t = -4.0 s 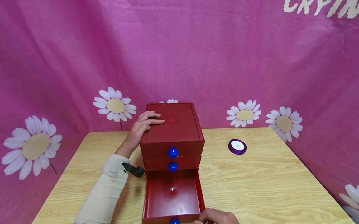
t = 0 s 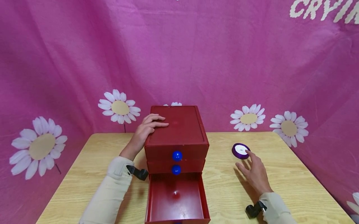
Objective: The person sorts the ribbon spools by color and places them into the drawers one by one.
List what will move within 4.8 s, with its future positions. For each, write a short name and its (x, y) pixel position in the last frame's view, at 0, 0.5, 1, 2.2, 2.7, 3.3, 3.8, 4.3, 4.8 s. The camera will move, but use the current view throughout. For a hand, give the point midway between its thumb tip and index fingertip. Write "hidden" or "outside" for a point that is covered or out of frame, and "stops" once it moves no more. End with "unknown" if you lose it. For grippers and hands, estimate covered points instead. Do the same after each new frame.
left hand: (241, 161) (241, 158) (162, 124) stops

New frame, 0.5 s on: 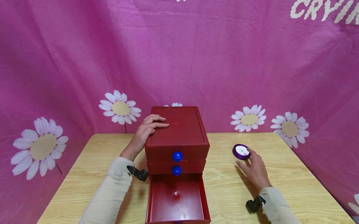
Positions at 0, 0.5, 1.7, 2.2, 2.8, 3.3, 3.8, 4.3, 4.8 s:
purple ribbon spool with white center: (242, 151) (241, 151) (239, 149) (239, 149) (238, 149) (237, 150) (238, 153) (238, 155) (236, 159)
left hand: (242, 159) (163, 125) stops

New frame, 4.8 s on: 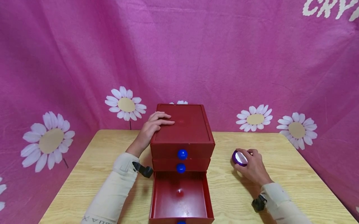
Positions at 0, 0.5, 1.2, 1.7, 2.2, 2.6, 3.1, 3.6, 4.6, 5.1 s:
purple ribbon spool with white center: (240, 159) (238, 163) (234, 174) (228, 179) (217, 184) (205, 187) (191, 188) (185, 190) (180, 189) (180, 189)
right hand: (236, 155) (234, 160) (229, 171) (224, 176) (213, 182) (201, 187) (187, 188) (181, 190) (178, 188) (178, 187)

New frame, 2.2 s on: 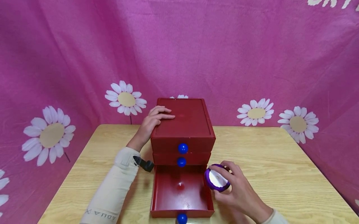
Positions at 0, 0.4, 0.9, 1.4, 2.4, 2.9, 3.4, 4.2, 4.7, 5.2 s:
purple ribbon spool with white center: (217, 178) (204, 181) (189, 182) (183, 184) (179, 183) (178, 183) (178, 182) (178, 182) (179, 177) (179, 177)
right hand: (213, 177) (201, 181) (188, 182) (181, 184) (178, 182) (178, 181) (179, 181) (179, 178) (182, 180) (185, 189)

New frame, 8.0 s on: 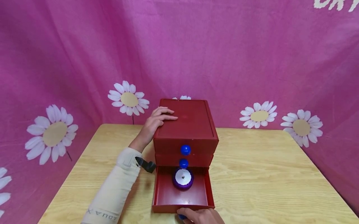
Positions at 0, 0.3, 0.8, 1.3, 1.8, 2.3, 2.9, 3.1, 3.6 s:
red plastic drawer with blue knob: (183, 194) (183, 190) (183, 188) (184, 183) (183, 178) (182, 176) (182, 174) stops
right hand: (181, 217) (182, 209) (182, 205) (182, 194) (182, 186) (183, 182) (183, 178) stops

